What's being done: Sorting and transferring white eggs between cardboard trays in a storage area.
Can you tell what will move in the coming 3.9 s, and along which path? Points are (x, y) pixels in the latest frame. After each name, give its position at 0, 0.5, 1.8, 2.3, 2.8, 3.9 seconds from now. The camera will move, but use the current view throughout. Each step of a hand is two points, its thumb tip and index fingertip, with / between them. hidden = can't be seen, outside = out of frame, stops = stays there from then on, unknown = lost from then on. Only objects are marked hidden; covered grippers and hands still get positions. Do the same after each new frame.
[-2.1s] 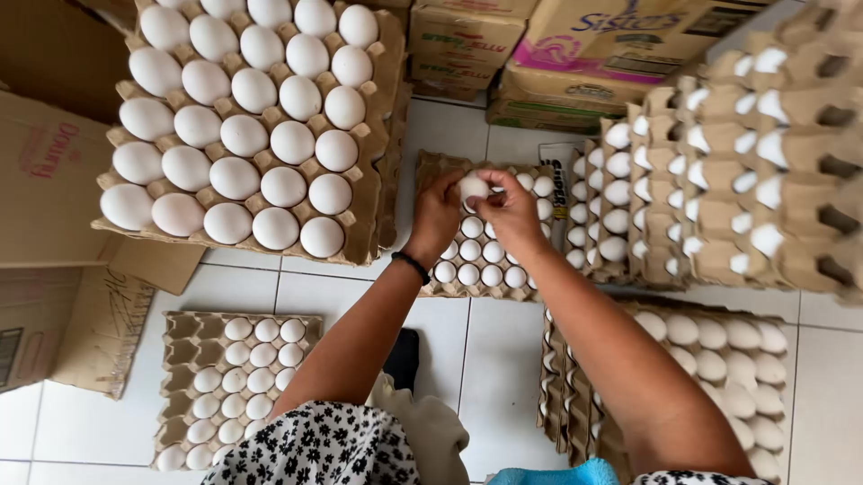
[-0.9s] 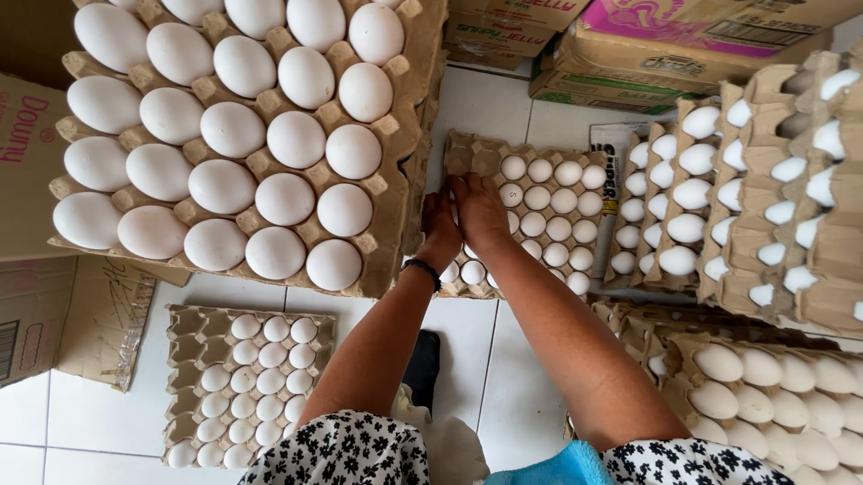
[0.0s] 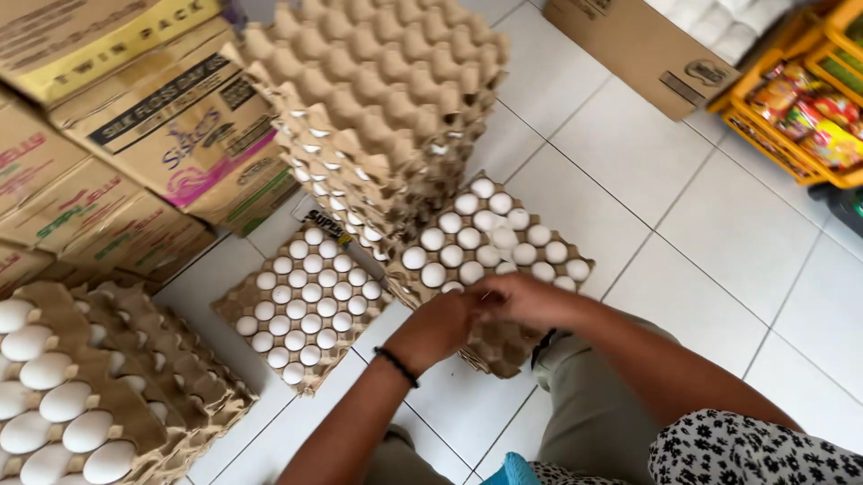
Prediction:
white egg: (564, 284) (558, 283) (527, 267) (480, 282) (456, 284) (270, 266)
left hand: (473, 320)/(485, 312) (556, 302)/(551, 291) (504, 267)/(514, 256) (457, 285)/(466, 269) (435, 301)/(435, 279) (237, 282)/(233, 277)
right hand: (480, 317)/(463, 300) (560, 301)/(555, 262) (532, 287)/(527, 250) (487, 302)/(481, 277) (472, 288)/(460, 269) (256, 288)/(241, 266)

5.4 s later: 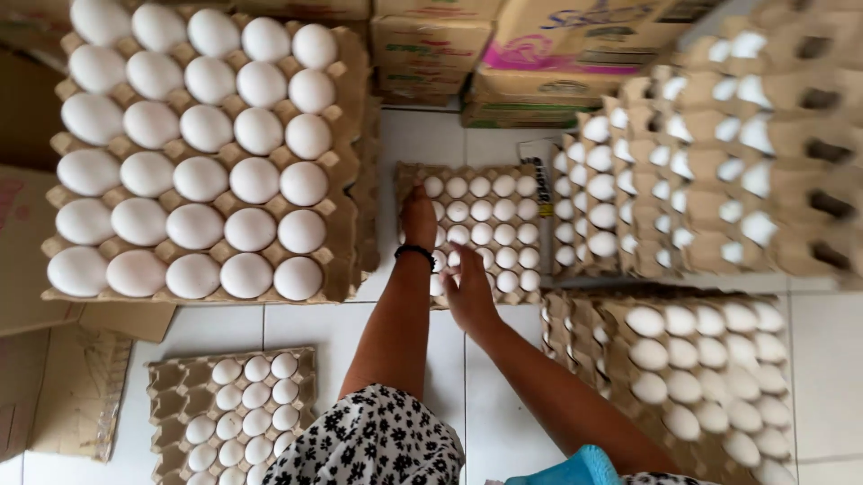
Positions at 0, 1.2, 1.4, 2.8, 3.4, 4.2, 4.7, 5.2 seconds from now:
white egg: (774, 474) (768, 452) (761, 447) (831, 450) (786, 462) (667, 389) (484, 246) (414, 199)
left hand: (464, 192)/(470, 197) (783, 475)/(776, 465) (764, 463)/(768, 457) (806, 425)/(818, 411) (765, 457)/(780, 436) (663, 386)/(673, 361) (482, 261)/(473, 242) (415, 234)/(404, 218)
right hand: (468, 282)/(470, 250) (755, 467)/(785, 444) (749, 457)/(782, 434) (824, 476)/outside outside/(844, 478) (707, 429)/(697, 385) (477, 265)/(485, 235) (403, 211)/(407, 187)

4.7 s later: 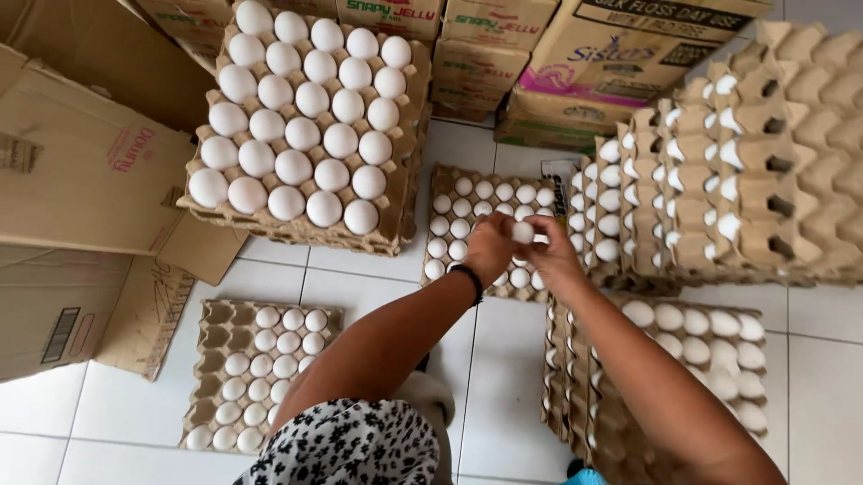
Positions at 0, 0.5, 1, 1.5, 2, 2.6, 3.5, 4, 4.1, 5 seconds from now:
white egg: (522, 233) (461, 196) (448, 191) stops
left hand: (521, 241)/(514, 226) (460, 223)/(451, 210) (452, 229)/(446, 217) (458, 234)/(447, 221) (464, 256)/(481, 236) (577, 428)/(584, 405) (534, 408)/(537, 399) outside outside outside
right hand: (517, 245)/(525, 221) (452, 203)/(458, 183) (448, 195)/(451, 180) (458, 206)/(451, 180) (523, 346)/(516, 326) (589, 449)/(585, 424) (570, 436)/(567, 418) outside outside outside

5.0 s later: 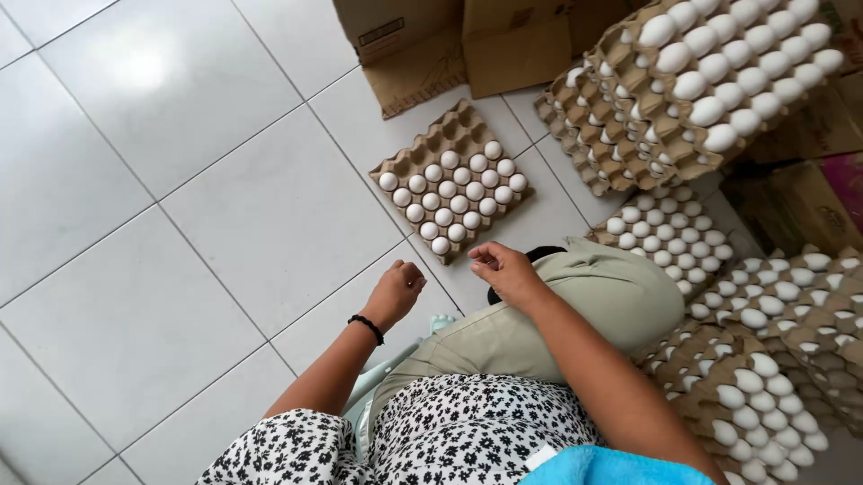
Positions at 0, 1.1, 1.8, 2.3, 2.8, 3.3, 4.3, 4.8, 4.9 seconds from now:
empty cardboard egg tray: outside outside outside outside outside (861, 223) (724, 232) (720, 240) (723, 240)
left hand: (422, 281)/(418, 283) (498, 265)/(499, 242) outside outside outside (747, 184)/(754, 187) (652, 212)/(648, 209) (652, 216)/(652, 211) (655, 213)/(656, 207)
right hand: (474, 267)/(473, 257) (821, 288)/(835, 282) outside outside outside outside (678, 313)/(677, 313) (727, 302)/(755, 304) (725, 301)/(755, 305)

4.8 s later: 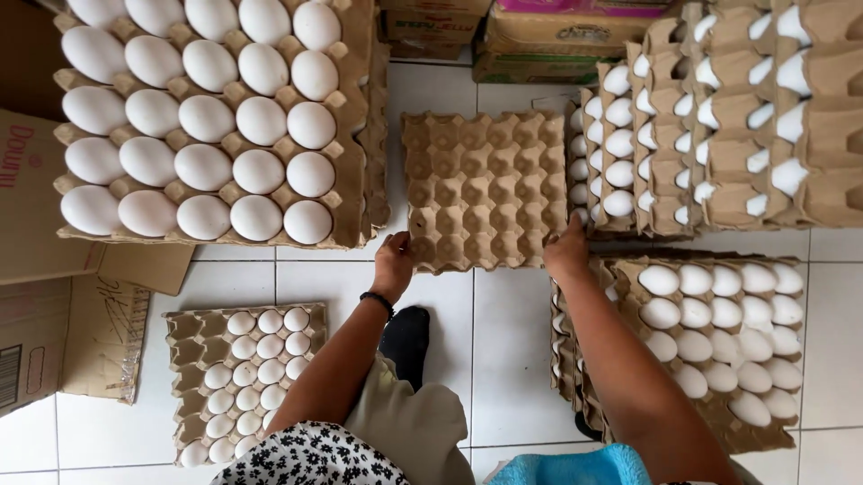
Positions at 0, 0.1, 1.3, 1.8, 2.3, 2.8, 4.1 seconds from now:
empty cardboard egg tray: (485, 190) (486, 188) (479, 186) (486, 199) (483, 183) (480, 176) (487, 166)
left hand: (413, 245)/(410, 238) (411, 241)/(408, 230) (433, 238)/(402, 208) (422, 223)/(398, 186) (426, 215)/(402, 188) (417, 220)/(419, 229) (422, 215)/(426, 219)
right hand: (553, 233)/(575, 207) (549, 239)/(574, 208) (483, 317)/(485, 312) (549, 228)/(564, 206) (548, 227)/(550, 198) (530, 215)/(545, 195) (546, 210)/(567, 186)

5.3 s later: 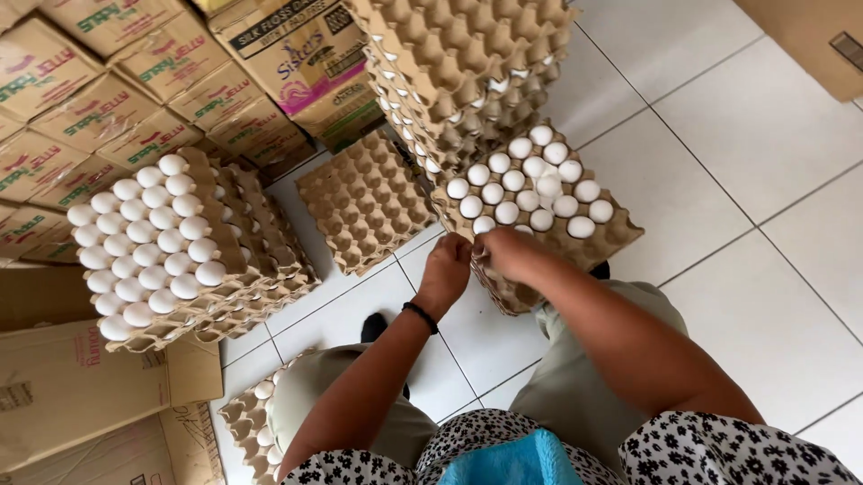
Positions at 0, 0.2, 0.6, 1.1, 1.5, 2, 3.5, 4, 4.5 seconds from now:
white egg: (581, 226) (581, 226) (576, 224) (569, 221) (566, 220) (543, 193) (372, 199) (309, 186) (304, 185)
left hand: (467, 245)/(465, 246) (481, 249)/(478, 248) (497, 243)/(496, 238) (555, 248)/(559, 232) (551, 240)/(561, 227) (522, 201)/(537, 193) (364, 197)/(370, 197) (308, 196)/(312, 190) (314, 194)/(318, 186)
right hand: (483, 264)/(482, 254) (506, 230)/(508, 226) (530, 236)/(534, 218) (564, 234)/(581, 211) (567, 230)/(580, 209) (536, 208)/(544, 186) (378, 208)/(375, 189) (315, 191)/(309, 175) (318, 191)/(309, 180)

